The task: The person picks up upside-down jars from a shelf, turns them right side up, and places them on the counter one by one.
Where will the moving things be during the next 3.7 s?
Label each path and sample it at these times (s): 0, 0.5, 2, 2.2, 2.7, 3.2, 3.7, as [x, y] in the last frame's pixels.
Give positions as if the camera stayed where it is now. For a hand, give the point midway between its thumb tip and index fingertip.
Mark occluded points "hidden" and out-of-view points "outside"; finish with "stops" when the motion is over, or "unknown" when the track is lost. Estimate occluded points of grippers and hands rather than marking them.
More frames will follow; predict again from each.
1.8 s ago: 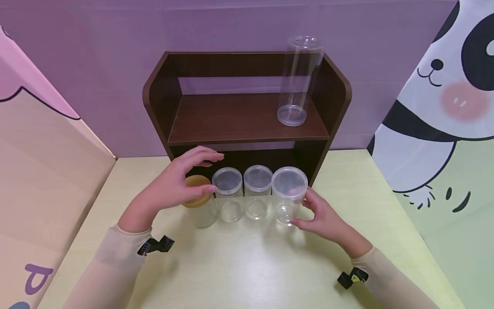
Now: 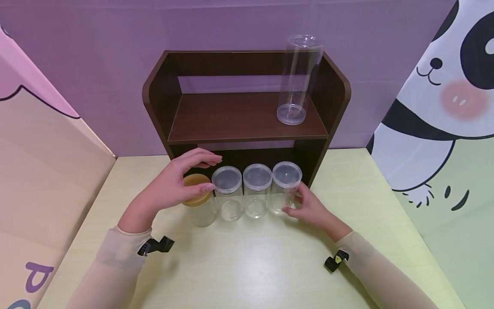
left hand: [212, 174] [212, 174] [213, 175] [214, 175] [215, 175] [229, 163] [259, 115]
right hand: [276, 196] [276, 196] [314, 160] [314, 152] stops

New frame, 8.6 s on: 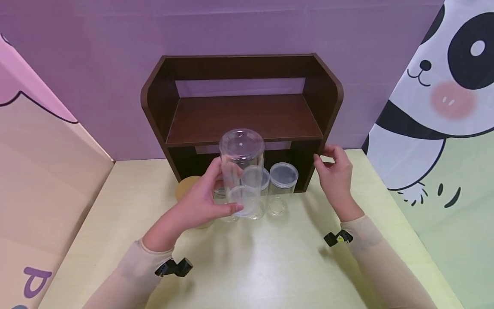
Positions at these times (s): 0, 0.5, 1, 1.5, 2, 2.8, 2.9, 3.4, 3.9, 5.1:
clear plastic jar with translucent lid: [243, 173] [247, 179] [252, 185] [259, 196] [260, 198] [262, 197] [263, 196] [266, 192] [254, 189] [241, 188]
left hand: [233, 185] [237, 191] [241, 200] [249, 205] [249, 208] [251, 216] [250, 216] [233, 208] [214, 194] [207, 175]
right hand: [310, 152] [303, 150] [270, 157] [251, 175] [252, 182] [255, 178] [257, 176] [281, 173] [284, 180] [268, 201]

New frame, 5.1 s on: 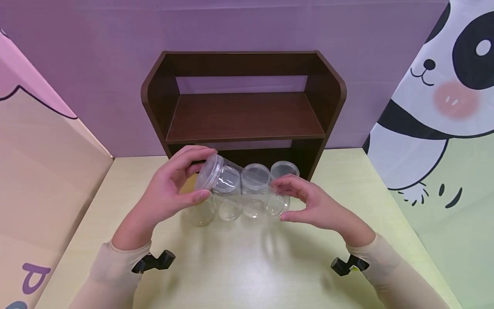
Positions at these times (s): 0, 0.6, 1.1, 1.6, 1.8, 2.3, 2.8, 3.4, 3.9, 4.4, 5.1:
clear plastic jar with translucent lid: [242, 187] [247, 198] [256, 203] [257, 204] [258, 205] [259, 206] [263, 205] [277, 209] [299, 208] [320, 193] [317, 187]
left hand: [207, 174] [240, 182] [254, 191] [257, 193] [258, 195] [258, 194] [247, 187] [214, 178] [194, 173] [186, 172] [188, 172]
right hand: [269, 200] [252, 217] [250, 213] [251, 212] [253, 210] [252, 209] [256, 210] [270, 214] [290, 214] [310, 199] [308, 190]

